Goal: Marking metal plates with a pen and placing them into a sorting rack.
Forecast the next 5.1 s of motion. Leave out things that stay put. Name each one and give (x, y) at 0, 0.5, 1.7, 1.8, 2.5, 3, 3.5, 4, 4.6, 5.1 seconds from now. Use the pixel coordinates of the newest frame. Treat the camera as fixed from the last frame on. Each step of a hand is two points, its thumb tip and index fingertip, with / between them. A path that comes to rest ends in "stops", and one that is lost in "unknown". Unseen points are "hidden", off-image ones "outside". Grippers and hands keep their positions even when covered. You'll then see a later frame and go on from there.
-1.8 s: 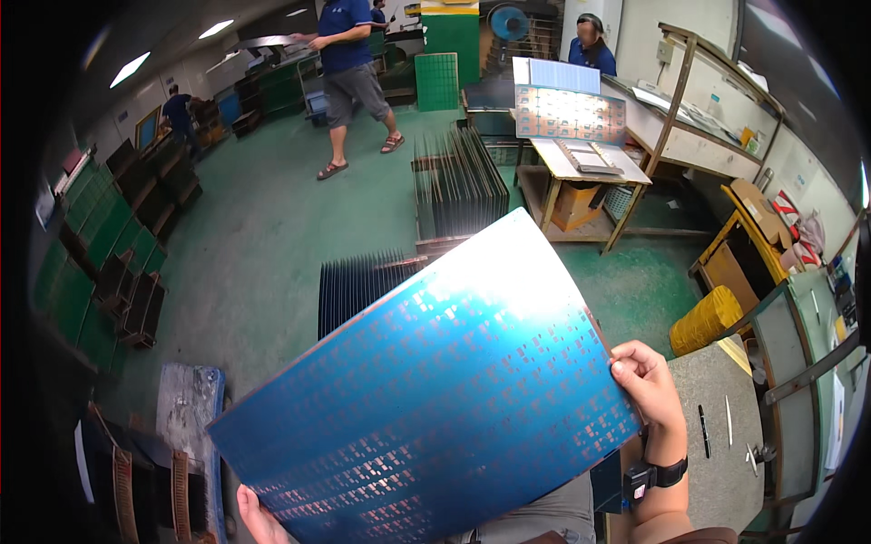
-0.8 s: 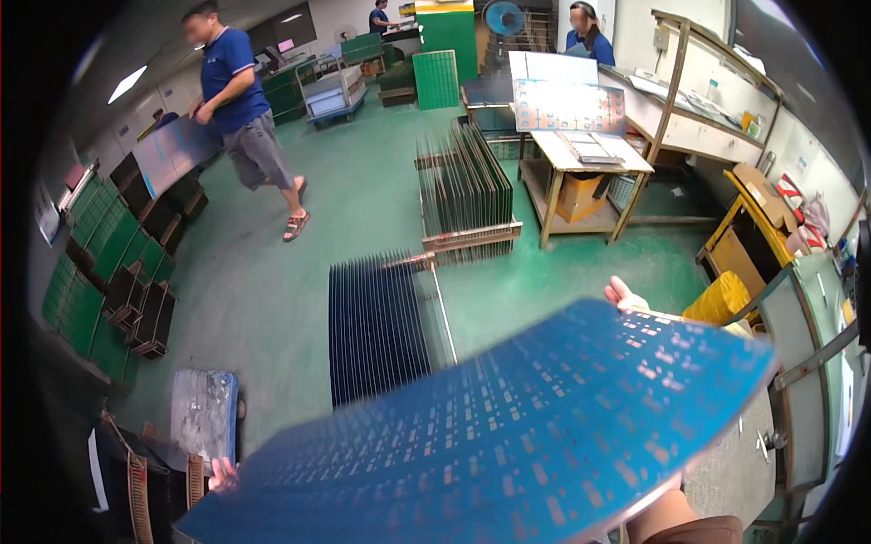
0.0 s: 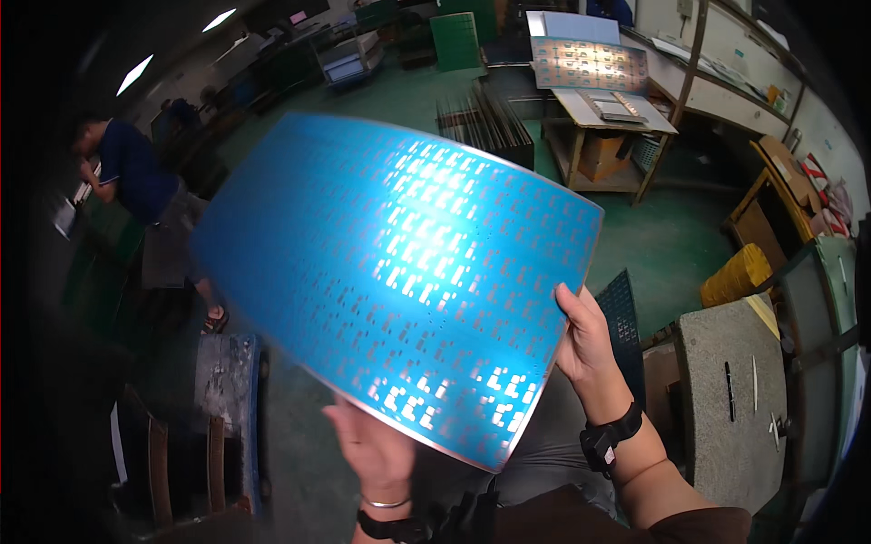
blue metal plate with copper pattern: (408, 272) (445, 300) (472, 326) (476, 325) (427, 246) (435, 324) (333, 274) (341, 249) (358, 245) (390, 221)
left hand: (323, 408)/(342, 361) (385, 393)/(389, 363) (367, 405)/(374, 384) (365, 405)/(374, 386) (390, 410)/(397, 379) (275, 414)/(302, 392) (253, 415)/(266, 360) (313, 397)/(316, 377) (323, 401)/(335, 384) (338, 391)/(355, 377)
right hand: (562, 285)/(540, 265) (603, 283)/(576, 275) (585, 333)/(562, 310) (581, 336)/(559, 311) (551, 348)/(529, 315) (688, 229)/(654, 214) (581, 300)/(560, 292) (597, 291)/(575, 290) (576, 316)/(560, 324) (579, 315)/(566, 321)

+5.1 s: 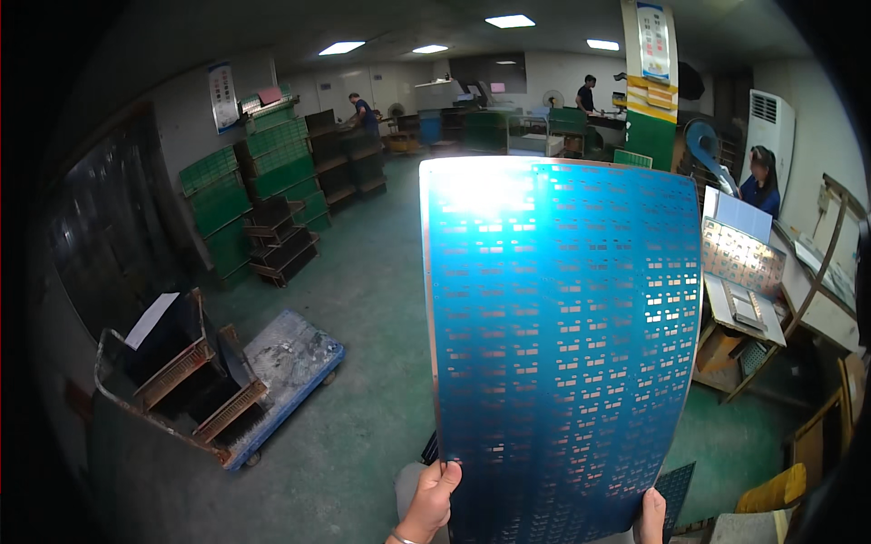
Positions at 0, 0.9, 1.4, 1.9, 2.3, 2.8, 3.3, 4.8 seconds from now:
blue metal plate with copper pattern: (561, 347) (562, 402) (565, 426) (576, 426) (616, 413) (594, 385) (575, 402) (566, 405)
left hand: (450, 462)/(468, 457) (471, 466)/(483, 455) (463, 469)/(472, 458) (454, 464)/(464, 457) (495, 468)/(499, 463) (503, 471)/(508, 468) (527, 467)/(531, 459) unknown
right hand: (652, 486)/(637, 487) (655, 464)/(643, 460) (660, 470)/(650, 454) (657, 470)/(647, 454) (663, 464)/(659, 453) (591, 465)/(605, 451) (572, 462)/(582, 448) (537, 473)/(552, 457)

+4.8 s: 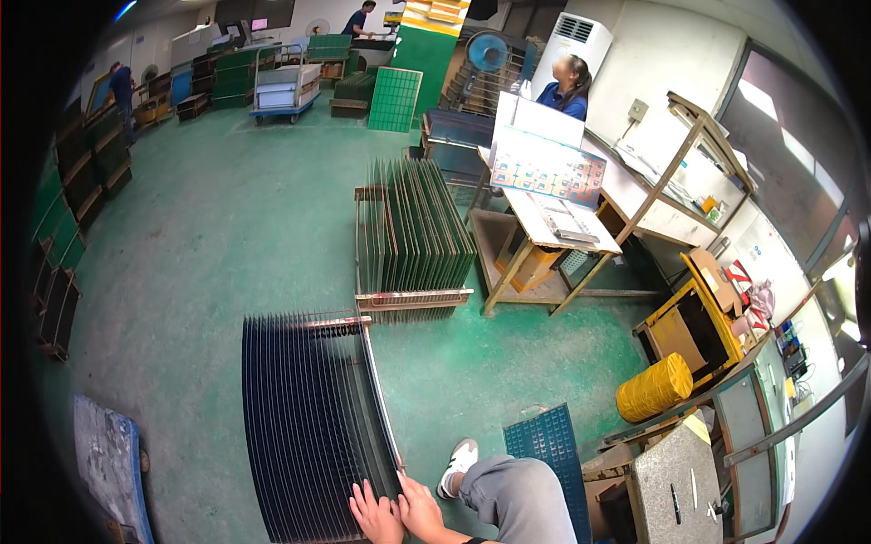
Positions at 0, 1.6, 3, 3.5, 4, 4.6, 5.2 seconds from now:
blue metal plate with copper pattern: hidden (446, 501) (497, 509) (470, 469) (472, 527) (450, 500) (477, 516)
right hand: (400, 497)/(402, 472) (577, 491)/(552, 472) (594, 516)/(564, 493) outside/(520, 519) (621, 475)/(604, 454) (621, 486)/(606, 470) (653, 501)/(624, 481)

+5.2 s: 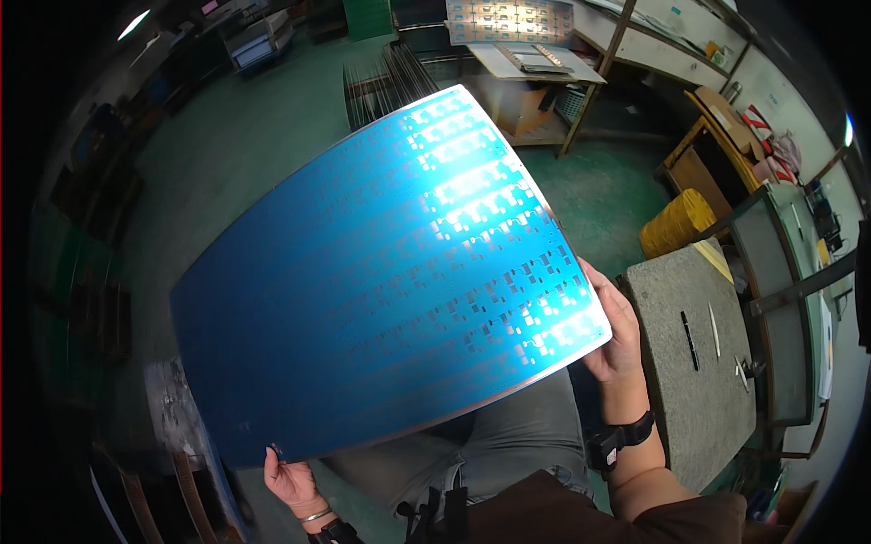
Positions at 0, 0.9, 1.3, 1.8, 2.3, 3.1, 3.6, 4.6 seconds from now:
blue metal plate with copper pattern: (395, 279) (324, 282) (382, 321) (387, 321) (408, 311) (394, 333) (399, 330) (411, 299)
left hand: (265, 450)/(270, 429) (308, 418)/(284, 377) (313, 412)/(303, 373) (321, 411)/(311, 371) unknown
right hand: (607, 284)/(571, 259) (574, 255)/(522, 248) (542, 292)/(514, 275) (547, 303)/(520, 283) (548, 308)/(523, 286) (533, 328)/(509, 297) (521, 338)/(496, 302) (588, 269)/(571, 258)

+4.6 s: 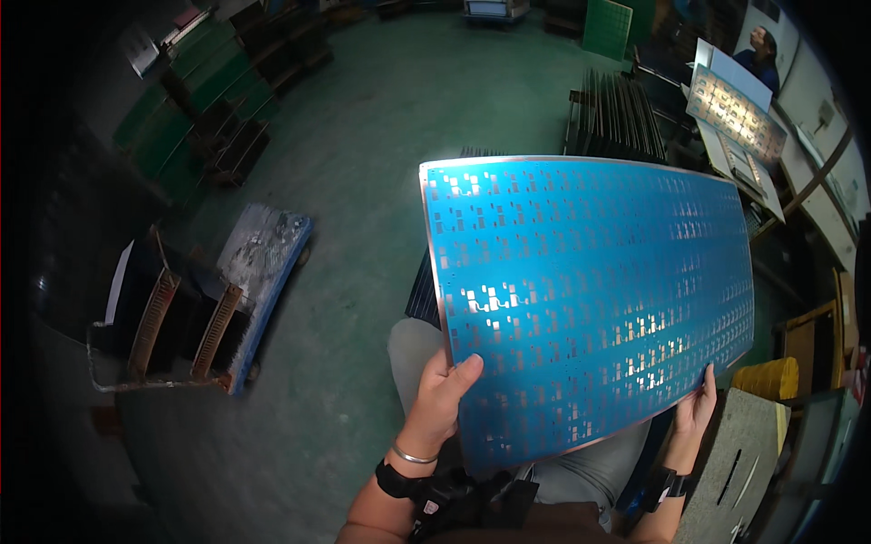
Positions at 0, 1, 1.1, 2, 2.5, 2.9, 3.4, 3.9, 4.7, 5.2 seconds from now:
blue metal plate with copper pattern: (599, 302) (600, 292) (596, 288) (612, 293) (617, 383) (582, 349) (555, 233) (560, 242) (614, 182) (632, 232)
left hand: (472, 357)/(484, 331) (428, 340)/(443, 327) (420, 334)/(434, 325) (349, 345)/(364, 338) (287, 294)/(296, 277) (327, 306)/(339, 294) (436, 306)/(453, 281) (443, 316)/(446, 292) (361, 332)/(423, 304) (397, 329)/(420, 317)
right hand: (711, 366)/(704, 350) (705, 375)/(695, 356) (704, 376)/(694, 356) (738, 386)/(736, 354) (762, 331)/(763, 323) (768, 339)/(747, 318) (662, 349)/(655, 316) (712, 349)/(692, 332) (688, 305)/(676, 284) (743, 343)/(745, 317)

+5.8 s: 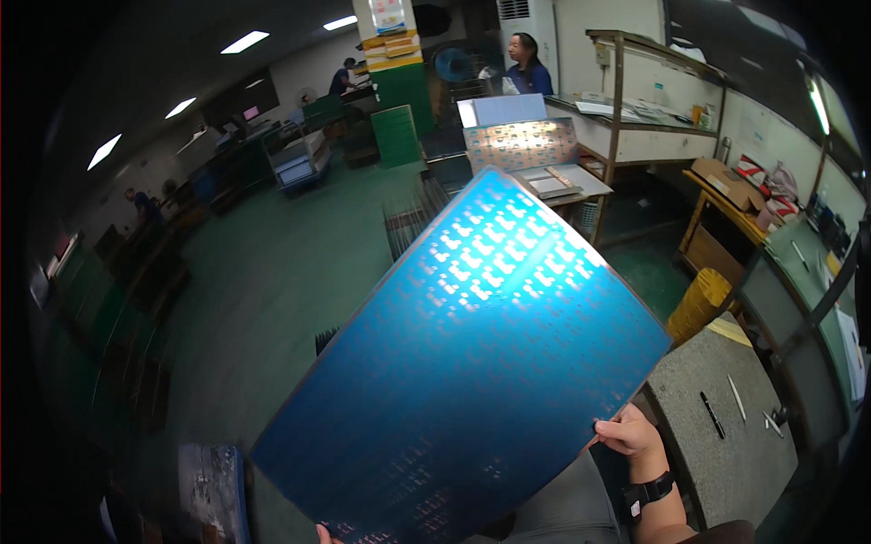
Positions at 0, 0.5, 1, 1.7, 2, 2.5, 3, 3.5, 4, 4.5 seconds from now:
blue metal plate with copper pattern: (463, 367) (467, 382) (485, 341) (471, 327) (435, 345) (425, 402) (436, 421) (429, 419) (443, 380) (432, 347)
left hand: (320, 526)/(335, 517) (330, 531)/(348, 525) (383, 503)/(395, 489) (343, 473)/(349, 463) (360, 480)/(377, 484) (344, 485)/(361, 480) (338, 488)/(360, 485) (338, 492)/(361, 488) (304, 491)/(324, 472) (371, 516)/(359, 484)
right hand: (595, 424)/(584, 401) (576, 435)/(563, 417) (506, 459)/(505, 451) (570, 418)/(558, 400) (567, 378)/(550, 373) (561, 406)/(541, 397) (565, 397)/(539, 397) (552, 423)/(536, 416) (557, 390)/(539, 378) (572, 365)/(534, 355)

